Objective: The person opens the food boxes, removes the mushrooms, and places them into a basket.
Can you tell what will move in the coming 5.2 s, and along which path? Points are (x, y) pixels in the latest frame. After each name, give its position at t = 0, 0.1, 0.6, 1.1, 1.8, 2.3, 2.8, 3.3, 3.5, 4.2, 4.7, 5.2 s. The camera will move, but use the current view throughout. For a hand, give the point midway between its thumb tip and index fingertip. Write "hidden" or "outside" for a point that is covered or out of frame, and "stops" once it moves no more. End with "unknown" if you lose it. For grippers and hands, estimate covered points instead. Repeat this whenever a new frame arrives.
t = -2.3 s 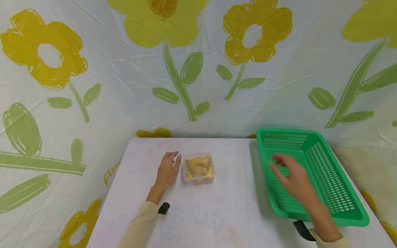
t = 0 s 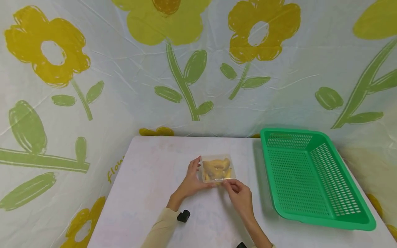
left hand: (214, 171) (215, 171) (215, 171) (215, 172) (215, 172) (215, 172) (214, 171) (215, 171) (215, 169) (209, 160) stops
right hand: (230, 183) (230, 183) (227, 180) (224, 180) (224, 180) (224, 180) (225, 179) (232, 169) (237, 165) (237, 158) (237, 147) (236, 137)

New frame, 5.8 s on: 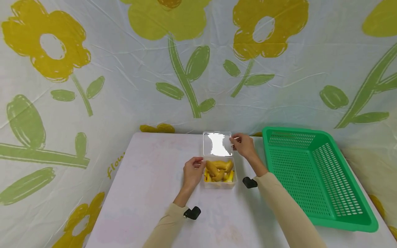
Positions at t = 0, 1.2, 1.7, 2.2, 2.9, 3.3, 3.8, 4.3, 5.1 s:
large tan mushroom: (215, 171) (215, 171) (215, 170) (217, 166) (241, 155) (258, 149) (281, 148) (285, 154) (276, 165)
right hand: (237, 138) (225, 157) (218, 168) (224, 164) (250, 150) (268, 144) (291, 142) (294, 148) (283, 160)

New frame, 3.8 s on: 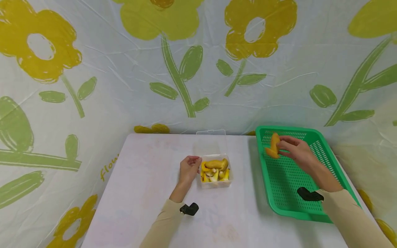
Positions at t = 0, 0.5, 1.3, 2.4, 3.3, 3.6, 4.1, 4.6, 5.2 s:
large tan mushroom: (274, 147) (278, 153) (270, 164) stops
large tan mushroom: (217, 164) (217, 164) (217, 164) (217, 164) (217, 164) (217, 164) (212, 165) (215, 164) (228, 156)
right hand: (284, 141) (287, 147) (277, 160) (264, 145) (229, 155) (223, 160) (219, 165) (221, 164) (236, 153)

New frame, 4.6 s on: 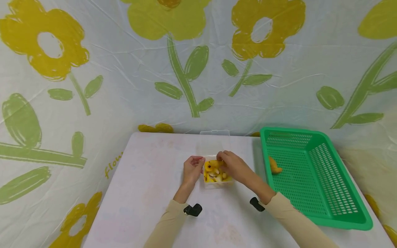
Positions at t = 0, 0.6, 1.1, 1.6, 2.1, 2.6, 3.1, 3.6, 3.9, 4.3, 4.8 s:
large tan mushroom: (219, 164) (232, 156) (252, 150) (273, 148) (286, 154) (286, 161) (281, 162) stops
right hand: (225, 165) (240, 154) (261, 146) (284, 144) (296, 149) (294, 158) (289, 159) (288, 153) (286, 151) (279, 149) (262, 150)

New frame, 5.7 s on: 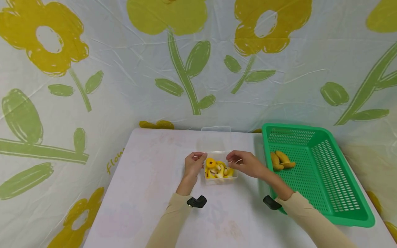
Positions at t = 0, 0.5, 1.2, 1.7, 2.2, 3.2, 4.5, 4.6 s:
small yellow mushroom with dark-centered cap: (230, 172) (230, 172) (228, 172) (229, 172) (237, 170) (273, 151) (295, 157) (295, 157)
right hand: (235, 163) (233, 169) (234, 171) (238, 170) (247, 173) (285, 156) (305, 161) (305, 161)

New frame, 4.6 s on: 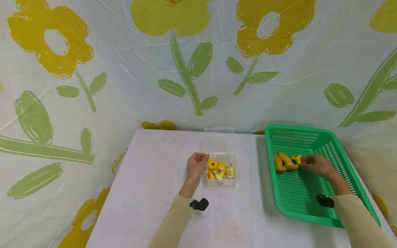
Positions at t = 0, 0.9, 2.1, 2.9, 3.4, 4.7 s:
small yellow and white mushroom: (230, 172) (230, 172) (230, 172) (227, 173) (225, 173) (270, 160)
right hand: (308, 163) (299, 156) (243, 162) (230, 175) (229, 170) (279, 151)

